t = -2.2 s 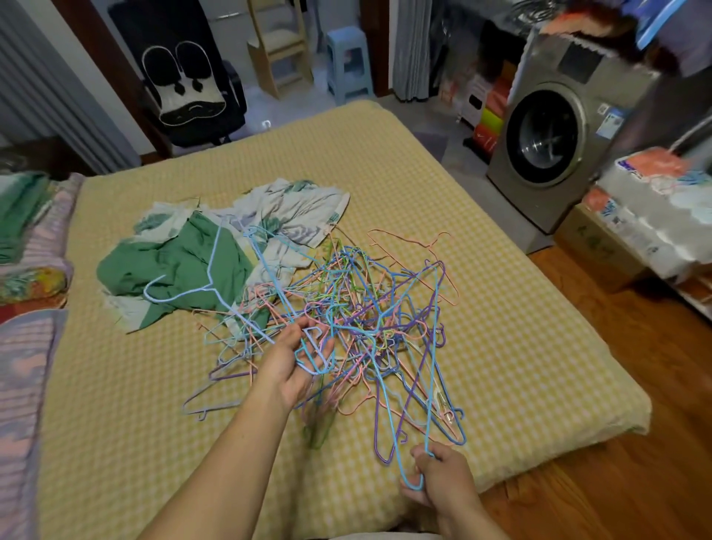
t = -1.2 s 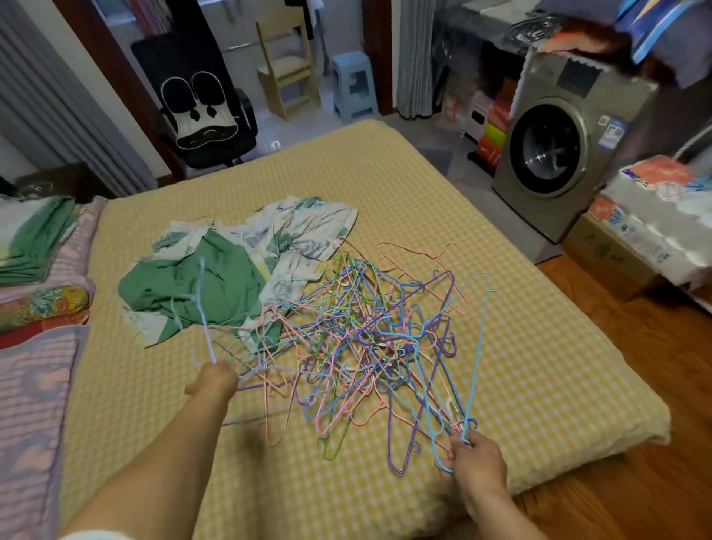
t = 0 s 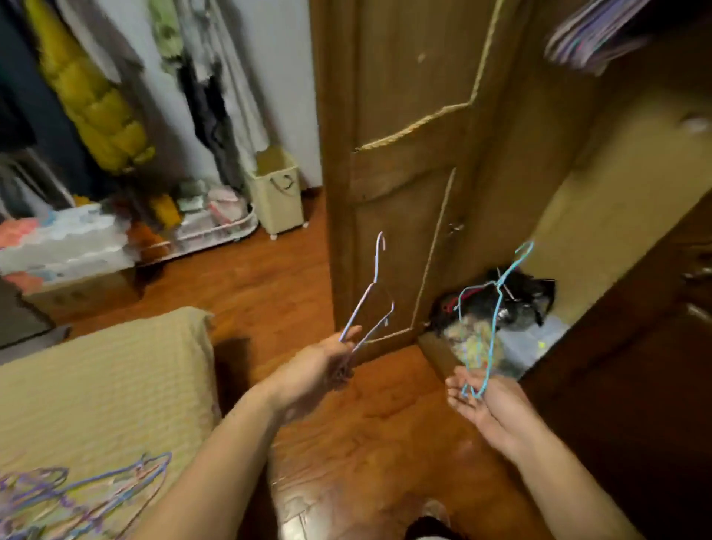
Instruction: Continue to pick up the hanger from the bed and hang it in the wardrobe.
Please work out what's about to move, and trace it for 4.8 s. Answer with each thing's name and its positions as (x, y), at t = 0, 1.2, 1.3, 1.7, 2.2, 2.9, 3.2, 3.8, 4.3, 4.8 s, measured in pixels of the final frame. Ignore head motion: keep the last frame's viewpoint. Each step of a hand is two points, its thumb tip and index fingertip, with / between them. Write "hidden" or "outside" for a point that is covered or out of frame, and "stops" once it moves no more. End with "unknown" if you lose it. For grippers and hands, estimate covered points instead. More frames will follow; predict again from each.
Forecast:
pale periwinkle hanger: (369, 305) outside outside outside hidden hidden hidden hidden hidden hidden
bright sky-blue hanger: (487, 317) outside outside outside outside outside hidden hidden hidden hidden
left hand: (350, 351)/(363, 333) outside outside (617, 30)/(616, 18) (571, 5)/outside (450, 118)/(456, 116) (313, 238)/(320, 237) outside outside outside
right hand: (457, 377)/(454, 371) (668, 103)/(657, 92) (667, 101)/(655, 91) (672, 78)/(657, 69) (613, 57)/(600, 47) (462, 133)/(459, 136) (339, 222)/(336, 221) outside outside outside

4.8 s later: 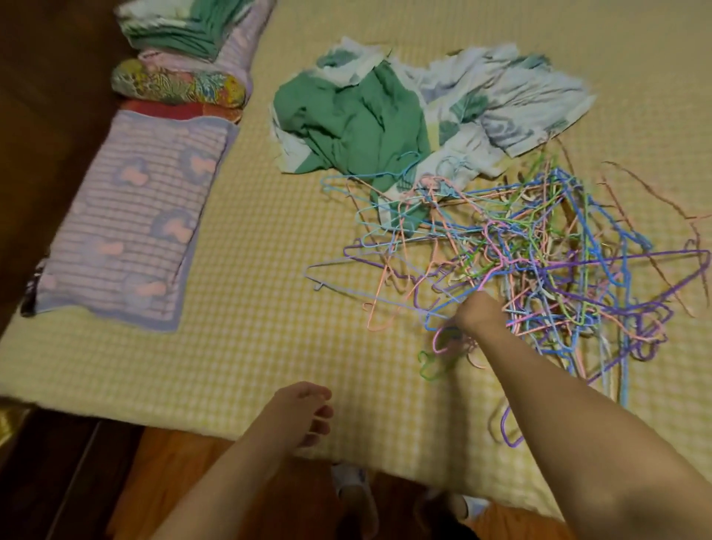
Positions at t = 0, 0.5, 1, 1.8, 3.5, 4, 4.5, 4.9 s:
lavender-blue hanger: (384, 287) (349, 308) (425, 415) (469, 409) (443, 287) (512, 271) outside hidden
purple hanger: (578, 356) (578, 356) (578, 356) (578, 356) hidden outside outside hidden
left hand: (318, 399)/(331, 400) (322, 357)/(328, 365) (355, 399)/(341, 415) (464, 462)/(495, 480) (481, 353)/(489, 351) (559, 356)/(568, 340) outside unknown
right hand: (453, 320)/(463, 320) (438, 414)/(430, 414) (691, 413)/(673, 401) (670, 378)/(654, 378) unknown

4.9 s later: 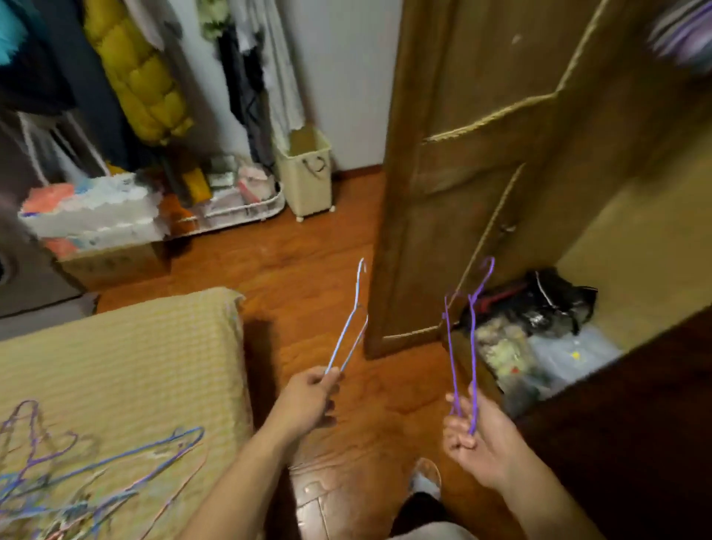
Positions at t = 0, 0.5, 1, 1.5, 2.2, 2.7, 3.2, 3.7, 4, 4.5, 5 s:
lavender-blue hanger: (353, 323) (686, 154) outside outside outside outside hidden hidden hidden hidden hidden
purple hanger: (464, 340) outside outside outside outside outside outside outside outside hidden hidden
left hand: (337, 371)/(345, 381) (636, 197)/(654, 186) outside outside outside outside outside (692, 1)/outside (541, 78)/(554, 81) (207, 389)/(218, 363) outside/(30, 526)
right hand: (465, 385)/(449, 400) (690, 242)/(673, 254) outside outside outside outside outside outside (562, 69)/(571, 72) (263, 292)/(271, 290) (147, 412)/(142, 403)

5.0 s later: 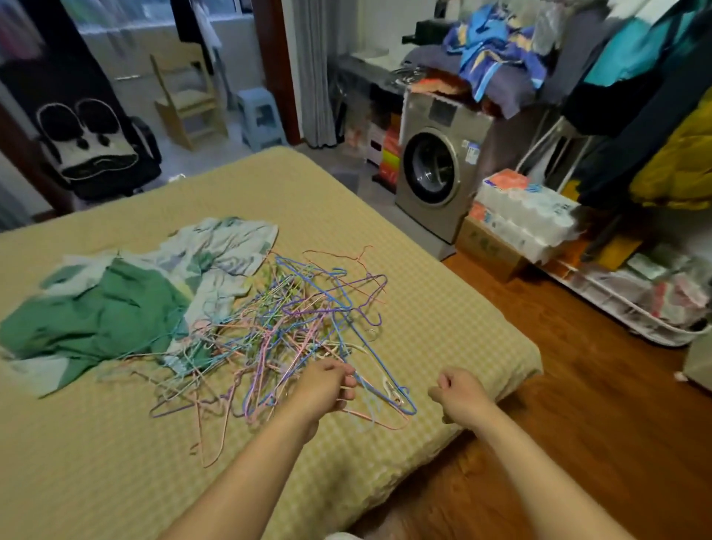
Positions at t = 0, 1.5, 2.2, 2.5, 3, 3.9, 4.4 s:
salmon-pink hanger: (347, 267) (439, 276) (458, 269) (401, 258) (274, 327) (310, 283) (340, 265)
dark purple hanger: (345, 296) (345, 296) (345, 296) (345, 296) (348, 299) (449, 289) (341, 266)
left hand: (341, 375)/(354, 374) (402, 338)/(410, 334) (422, 328)/(429, 324) (421, 284)/(409, 304) (309, 354)/(296, 360) (334, 322)/(333, 316) (362, 284)/(364, 276)
right hand: (438, 395)/(447, 392) (482, 312)/(481, 324) (501, 313)/(493, 318) (424, 302)/(418, 305) (377, 317)/(378, 322) (478, 309)/(470, 304) (428, 286)/(423, 280)

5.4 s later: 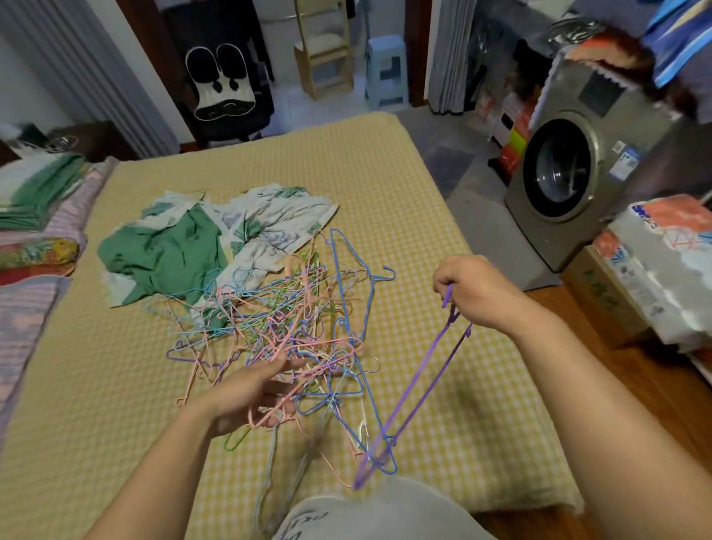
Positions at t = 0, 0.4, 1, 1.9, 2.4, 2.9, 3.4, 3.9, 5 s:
salmon-pink hanger: (298, 362) (396, 365) (384, 370) (403, 471) outside hidden hidden hidden hidden
dark purple hanger: (423, 384) (397, 375) (381, 371) (405, 467) outside hidden hidden hidden hidden
left hand: (289, 353)/(308, 364) (351, 369)/(358, 413) (299, 424)/(312, 425) (324, 497)/(336, 489) outside unknown
right hand: (460, 302)/(451, 302) (444, 291)/(435, 298) (453, 373)/(452, 320) outside outside unknown

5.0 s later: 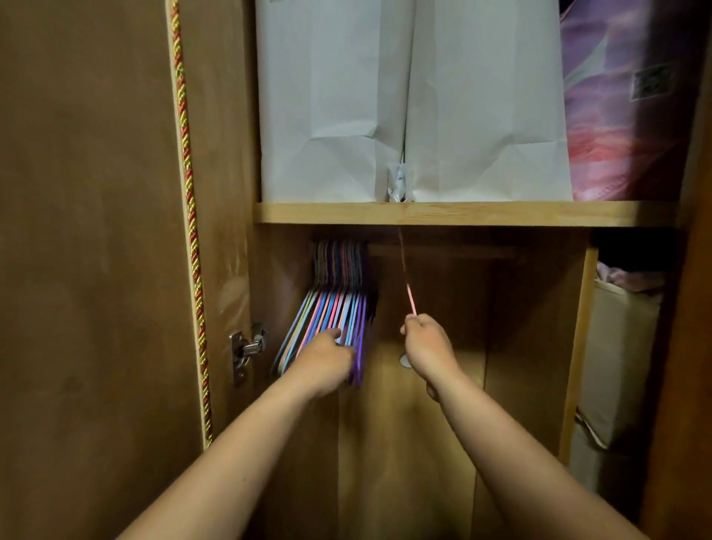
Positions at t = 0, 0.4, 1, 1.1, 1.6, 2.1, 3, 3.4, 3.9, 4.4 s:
salmon-pink hanger: (411, 298) (370, 319) hidden hidden hidden hidden hidden hidden hidden hidden
left hand: (348, 346)/(339, 328) (313, 363)/(311, 346) outside unknown
right hand: (412, 315)/(400, 331) (359, 333)/(363, 342) outside outside unknown

